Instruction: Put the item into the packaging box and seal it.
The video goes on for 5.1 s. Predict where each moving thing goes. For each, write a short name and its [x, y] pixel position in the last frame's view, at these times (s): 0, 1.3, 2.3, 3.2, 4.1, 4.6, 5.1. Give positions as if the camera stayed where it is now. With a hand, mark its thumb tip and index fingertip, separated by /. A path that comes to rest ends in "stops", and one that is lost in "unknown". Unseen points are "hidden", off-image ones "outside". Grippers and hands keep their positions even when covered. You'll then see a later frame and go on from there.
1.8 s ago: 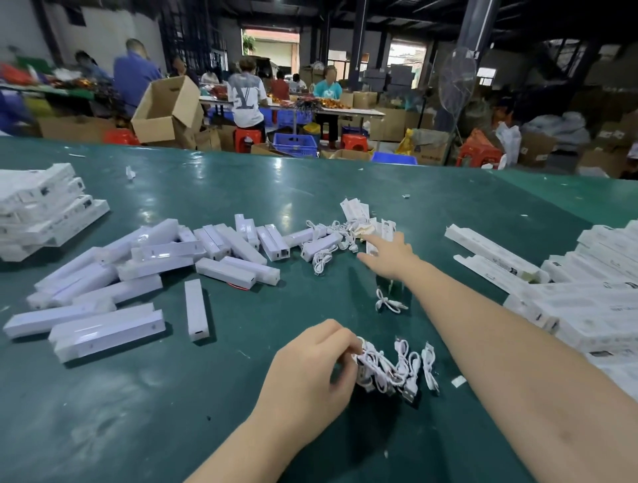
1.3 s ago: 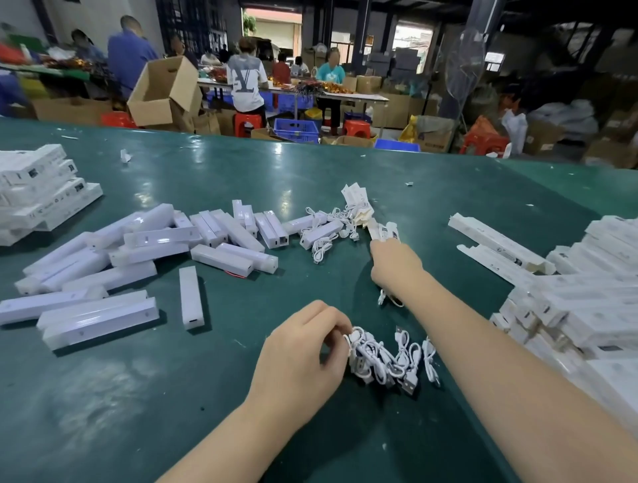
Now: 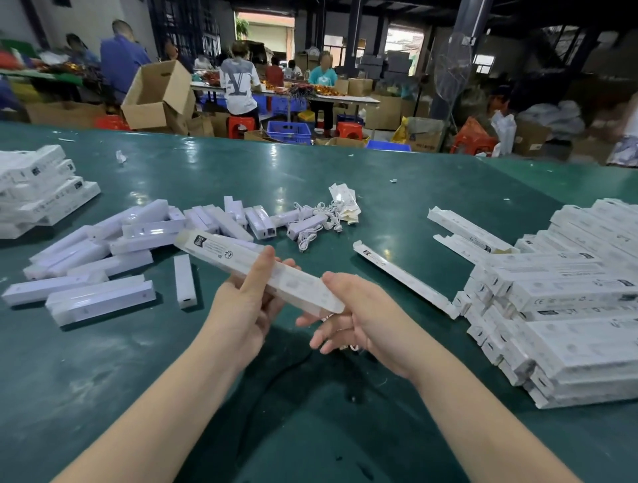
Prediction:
long white packaging box: [259, 270] [251, 273] [248, 278] [249, 277] [266, 289] [278, 279] [309, 272]
left hand: [268, 248]/[278, 256] [276, 249]/[286, 255] [262, 244]/[275, 270] [273, 251]/[276, 271] [284, 257]/[289, 274] [301, 265]/[305, 286] [207, 294]/[203, 282]
right hand: [314, 273]/[303, 294] [307, 291]/[297, 298] [294, 319]/[306, 324] [299, 309]/[302, 296] [291, 310]/[303, 280] [274, 348]/[289, 272] [311, 289]/[313, 275]

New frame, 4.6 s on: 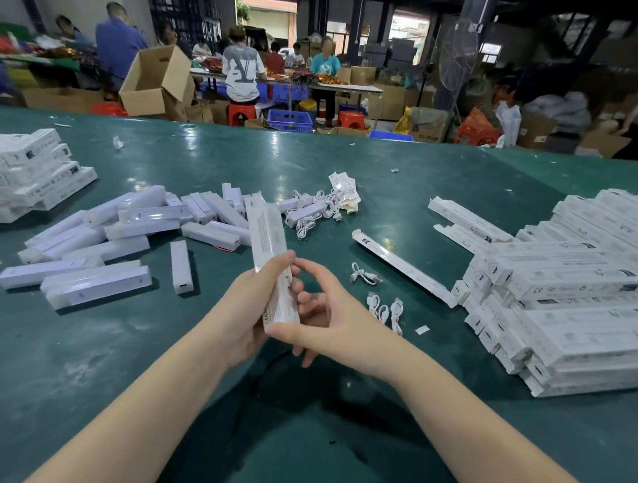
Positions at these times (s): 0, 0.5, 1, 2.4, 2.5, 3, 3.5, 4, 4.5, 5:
long white packaging box: [272, 264] [305, 257] [282, 316] [288, 320] [291, 322] [288, 315] [290, 307] [284, 314] [281, 301] [270, 295]
white LED light bar: [181, 266] [180, 260] [317, 259] [404, 230] [404, 230] [398, 232] hidden hidden hidden hidden
left hand: [297, 250]/[300, 272] [203, 280]/[199, 268] [296, 272]/[304, 229] [320, 292]/[332, 295] [319, 290]/[333, 294] [315, 278]/[334, 293] [315, 263]/[333, 287] [313, 270]/[338, 271] [299, 254]/[323, 261] [282, 248]/[301, 252]
right hand: [267, 332]/[284, 257] [306, 274]/[308, 261] [319, 257]/[315, 256] [384, 223]/[417, 200] [386, 222]/[436, 194] [374, 231]/[409, 192] [360, 233]/[346, 240] [350, 250]/[334, 242] [341, 260]/[326, 231] [315, 311]/[314, 291]

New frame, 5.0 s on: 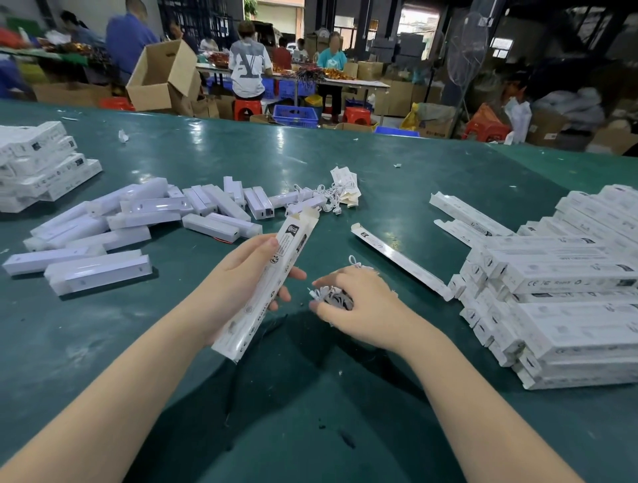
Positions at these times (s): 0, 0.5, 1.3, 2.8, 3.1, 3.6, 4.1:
long white packaging box: [265, 286] [264, 306] [264, 316] [253, 303] [282, 263] [276, 289] [269, 285]
coiled white USB cable: [331, 296] [333, 281] [327, 277] [338, 242] [355, 218] [328, 251] [316, 250]
left hand: [277, 240]/[297, 244] [287, 260]/[302, 221] [302, 274]/[293, 239] [298, 256]/[275, 222] [299, 277]/[305, 232] [298, 295]/[317, 247] [299, 283]/[303, 242]
right hand: [310, 303]/[310, 284] [335, 286]/[309, 263] [332, 270]/[323, 251] [326, 250]/[333, 251] [354, 226]/[356, 215] [319, 263]/[326, 259] [315, 263]/[315, 251]

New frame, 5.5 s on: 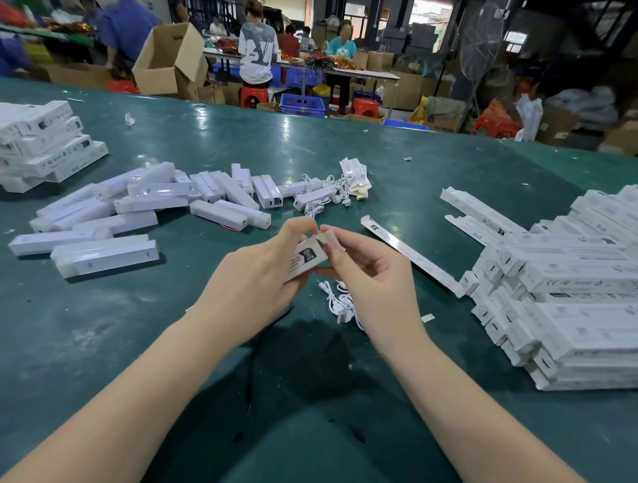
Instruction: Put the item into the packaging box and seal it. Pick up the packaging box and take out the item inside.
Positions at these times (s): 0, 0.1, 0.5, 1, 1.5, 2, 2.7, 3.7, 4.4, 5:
long white packaging box: [289, 267] [290, 262] [290, 268] [296, 264] [323, 225] [400, 205] [592, 291] [621, 299] stops
long white packaging box: [412, 256] [412, 256] [412, 256] [412, 256] [412, 256] [412, 256] [412, 256] [412, 256] [367, 219] [282, 244]
left hand: [306, 269]/[312, 231] [303, 265]/[307, 225] [302, 277]/[318, 230] [294, 274]/[312, 218] [301, 245]/[283, 186] [324, 274]/[329, 205] [310, 265]/[325, 222] [323, 291]/[344, 297] [341, 272]/[343, 257] [298, 234]/[306, 237]
right hand: [327, 246]/[320, 227] [325, 253]/[316, 226] [330, 242]/[317, 229] [314, 259]/[310, 225] [388, 215]/[388, 190] [333, 225]/[326, 214] [505, 299]/[504, 292] [445, 282]/[435, 302] [386, 248]/[378, 234] [326, 263]/[315, 268]

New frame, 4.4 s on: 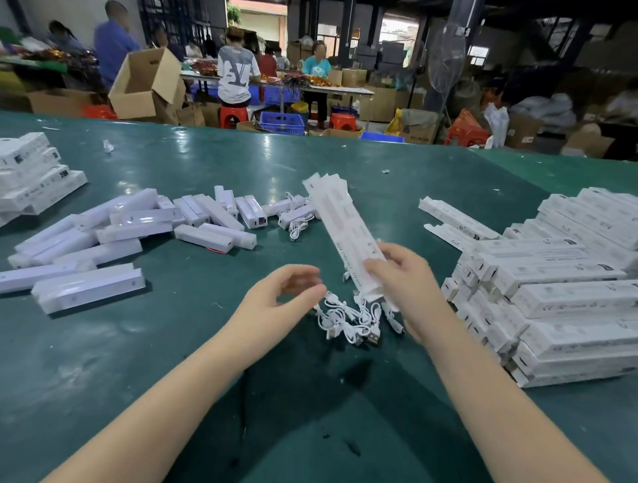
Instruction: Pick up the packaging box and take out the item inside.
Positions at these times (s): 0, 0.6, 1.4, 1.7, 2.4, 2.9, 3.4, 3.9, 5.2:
long white packaging box: [346, 237] [267, 268] [258, 261] [252, 259] [266, 259] [292, 271] [243, 252] [153, 270] [277, 273]
white LED light bar: [93, 292] [93, 292] [93, 292] [93, 292] [93, 292] [93, 292] [93, 292] [58, 303] [381, 238]
white LED light bar: [83, 279] [83, 279] [83, 279] [83, 279] [83, 279] [83, 279] [83, 279] [54, 289] [186, 285]
left hand: [324, 290]/[325, 276] [281, 257]/[289, 258] [275, 253]/[282, 254] [271, 250]/[274, 246] [280, 254]/[290, 250] [304, 269]/[318, 271] [265, 267]/[268, 261] [133, 300]/[125, 288] [263, 287]/[260, 268]
right hand: [367, 263]/[358, 251] [309, 283]/[299, 288] [319, 293]/[322, 294] [314, 292]/[315, 295] [316, 284]/[316, 269] [304, 329]/[334, 227] [351, 274]/[350, 257] [337, 303]/[330, 285] [393, 232]/[371, 227]

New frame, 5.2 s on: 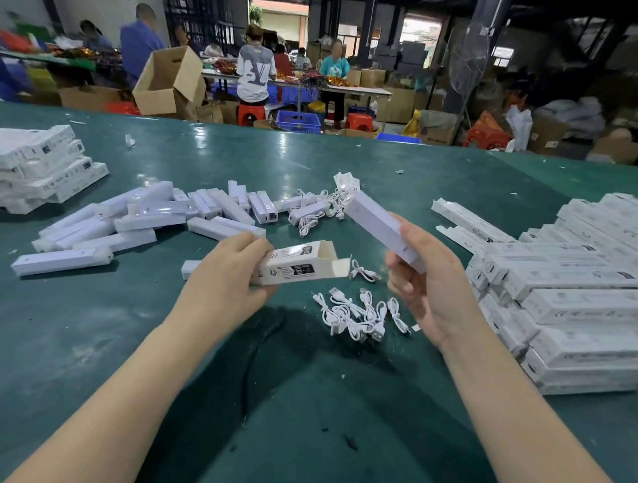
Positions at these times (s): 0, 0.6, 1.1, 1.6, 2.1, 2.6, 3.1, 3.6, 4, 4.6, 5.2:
long white packaging box: [284, 265] [277, 265] [278, 264] [270, 265] [277, 266] [290, 277] [298, 275] [311, 268] [311, 263] [312, 264] [318, 260]
white LED light bar: [387, 230] [378, 263] [372, 265] [357, 267] [338, 257] hidden hidden hidden hidden hidden hidden
left hand: [270, 279]/[268, 260] [270, 281]/[258, 265] [265, 287]/[258, 267] [295, 277]/[274, 257] [297, 278]/[278, 261] [318, 291]/[299, 272] [318, 292]/[302, 267] [290, 287]/[287, 274] [291, 286]/[293, 269] [286, 285]/[292, 267] [291, 283]/[295, 266]
right hand: [401, 228]/[380, 222] [382, 243]/[389, 266] [381, 231]/[376, 273] [369, 247]/[369, 276] [361, 251]/[351, 257] [338, 284]/[318, 276] [353, 267]/[345, 260] [376, 263]/[364, 257] [372, 249]/[366, 251] [366, 252]/[367, 228] [377, 244]/[369, 219]

